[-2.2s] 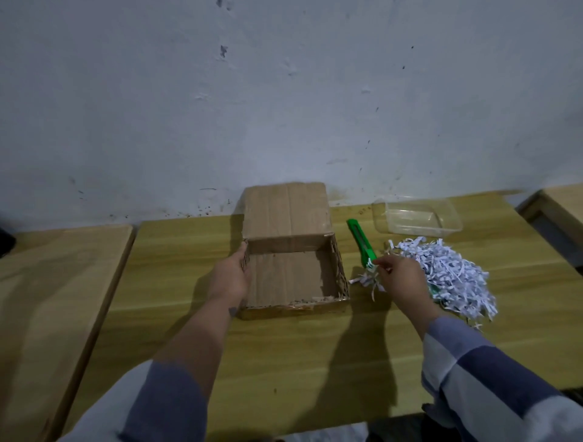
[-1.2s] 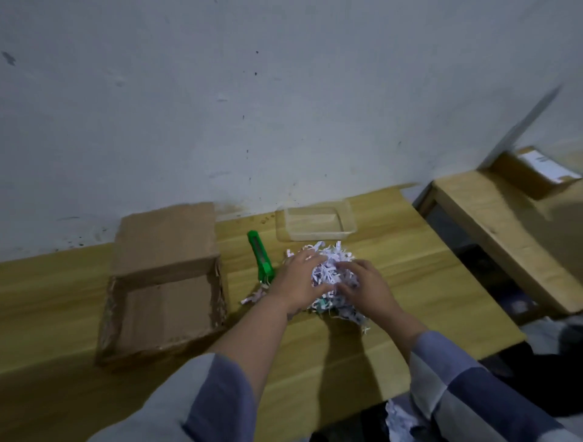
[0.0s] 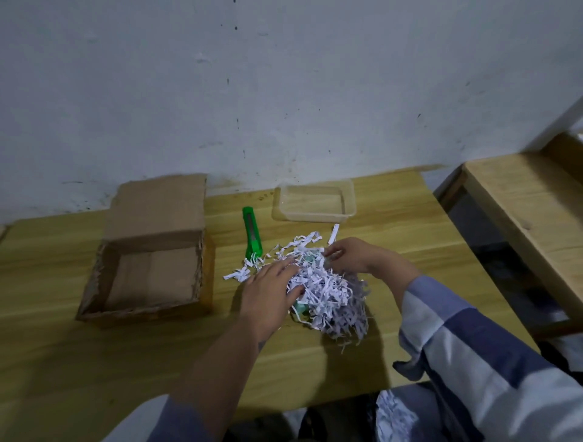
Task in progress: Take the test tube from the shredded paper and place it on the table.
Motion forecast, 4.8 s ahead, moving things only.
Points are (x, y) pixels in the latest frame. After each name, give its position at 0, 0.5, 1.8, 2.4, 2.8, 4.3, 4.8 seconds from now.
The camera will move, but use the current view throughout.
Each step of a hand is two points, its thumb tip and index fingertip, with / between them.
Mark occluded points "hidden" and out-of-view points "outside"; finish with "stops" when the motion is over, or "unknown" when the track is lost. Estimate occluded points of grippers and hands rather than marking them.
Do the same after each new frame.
pile of white shredded paper: (319, 287) (322, 282) (329, 282) (306, 274) (313, 277) (323, 282) (320, 277)
mint green tubes with brown pack: hidden (343, 245) (382, 246) stops
pair of mint green tubes: (302, 310) (302, 310) (302, 310) (302, 310) (302, 310) (310, 242) (285, 245)
left hand: (301, 282)/(299, 260) (301, 282)/(299, 260) (330, 279)/(323, 251) (291, 291)/(288, 262) (299, 297)/(304, 265) (317, 269)/(303, 236) (297, 265)/(280, 237)
right hand: (329, 267)/(323, 259) (342, 241)/(345, 240) (388, 230)/(394, 225) (308, 286)/(306, 275) (326, 255)/(320, 249) (312, 258)/(311, 237) (338, 239)/(326, 240)

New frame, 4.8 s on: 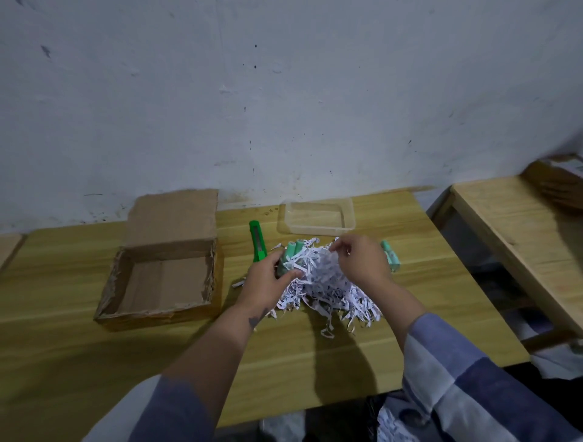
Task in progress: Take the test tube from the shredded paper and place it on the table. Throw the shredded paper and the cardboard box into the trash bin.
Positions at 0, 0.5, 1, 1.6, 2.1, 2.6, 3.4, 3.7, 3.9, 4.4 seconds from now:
pile of white shredded paper: (323, 284) (333, 283) (329, 288) (325, 287) (313, 299) (308, 306) (487, 423) outside outside outside
pair of mint green tubes: (292, 252) (328, 243) (398, 247) (400, 254) stops
left hand: (303, 271)/(287, 246) (312, 270)/(308, 246) (333, 287)/(328, 258) (332, 278)/(316, 234) (317, 312)/(309, 257) (288, 315)/(308, 276) outside/(515, 414) outside outside/(447, 440) outside/(453, 438)
right hand: (341, 247)/(330, 249) (340, 225)/(337, 227) (400, 228)/(414, 224) (359, 231)/(356, 228) (333, 307)/(337, 253) (335, 311)/(327, 279) outside outside outside outside

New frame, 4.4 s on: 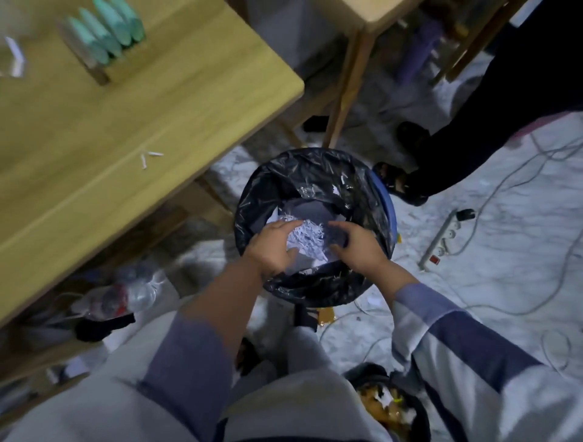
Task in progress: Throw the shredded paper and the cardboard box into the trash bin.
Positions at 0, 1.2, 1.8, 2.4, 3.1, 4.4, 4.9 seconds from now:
small white paper scraps: outside outside outside outside (212, 92) (287, 190) hidden
left hand: (297, 245)/(300, 217) outside outside (12, 177)/outside (207, 90)/(218, 63) (153, 126)/(140, 87) (127, 120)/(124, 83)
right hand: (332, 246)/(329, 222) (81, 195)/(96, 145) outside (24, 142)/(30, 109) (215, 111)/(229, 81) (299, 184)/(296, 172) (251, 147)/(252, 138)

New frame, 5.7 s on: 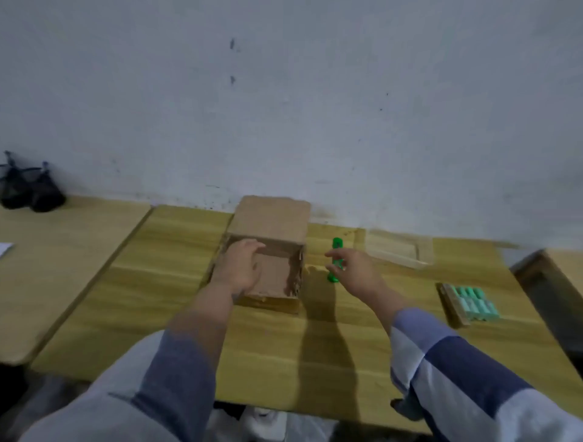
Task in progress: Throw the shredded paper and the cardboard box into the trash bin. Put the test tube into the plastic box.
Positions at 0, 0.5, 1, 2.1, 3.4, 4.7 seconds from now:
open brown cardboard box: (266, 252) (271, 257) (333, 258) outside outside hidden
pair of mint green tubes: (483, 304) (483, 304) (483, 304) (483, 304) (483, 304) (477, 292)
left hand: (258, 260)/(264, 243) (230, 241)/(238, 220) (288, 238)/(300, 211) outside outside (392, 245)/(365, 222)
right hand: (328, 264)/(325, 254) (301, 253)/(304, 232) (377, 274)/(382, 243) outside outside (449, 305)/(469, 290)

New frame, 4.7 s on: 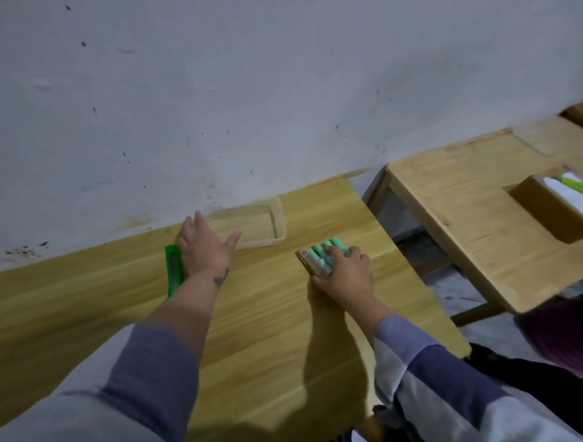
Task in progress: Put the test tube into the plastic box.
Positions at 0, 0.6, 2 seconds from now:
mint green tubes with brown pack: (316, 261) (282, 219) (238, 234)
pair of mint green tubes: (336, 248) (290, 202) (238, 216)
left hand: (235, 231)/(194, 213) (223, 238)/(202, 221) (219, 243)/(200, 225)
right hand: (313, 277)/(329, 248) (290, 238)/(282, 206) (244, 235)/(252, 218)

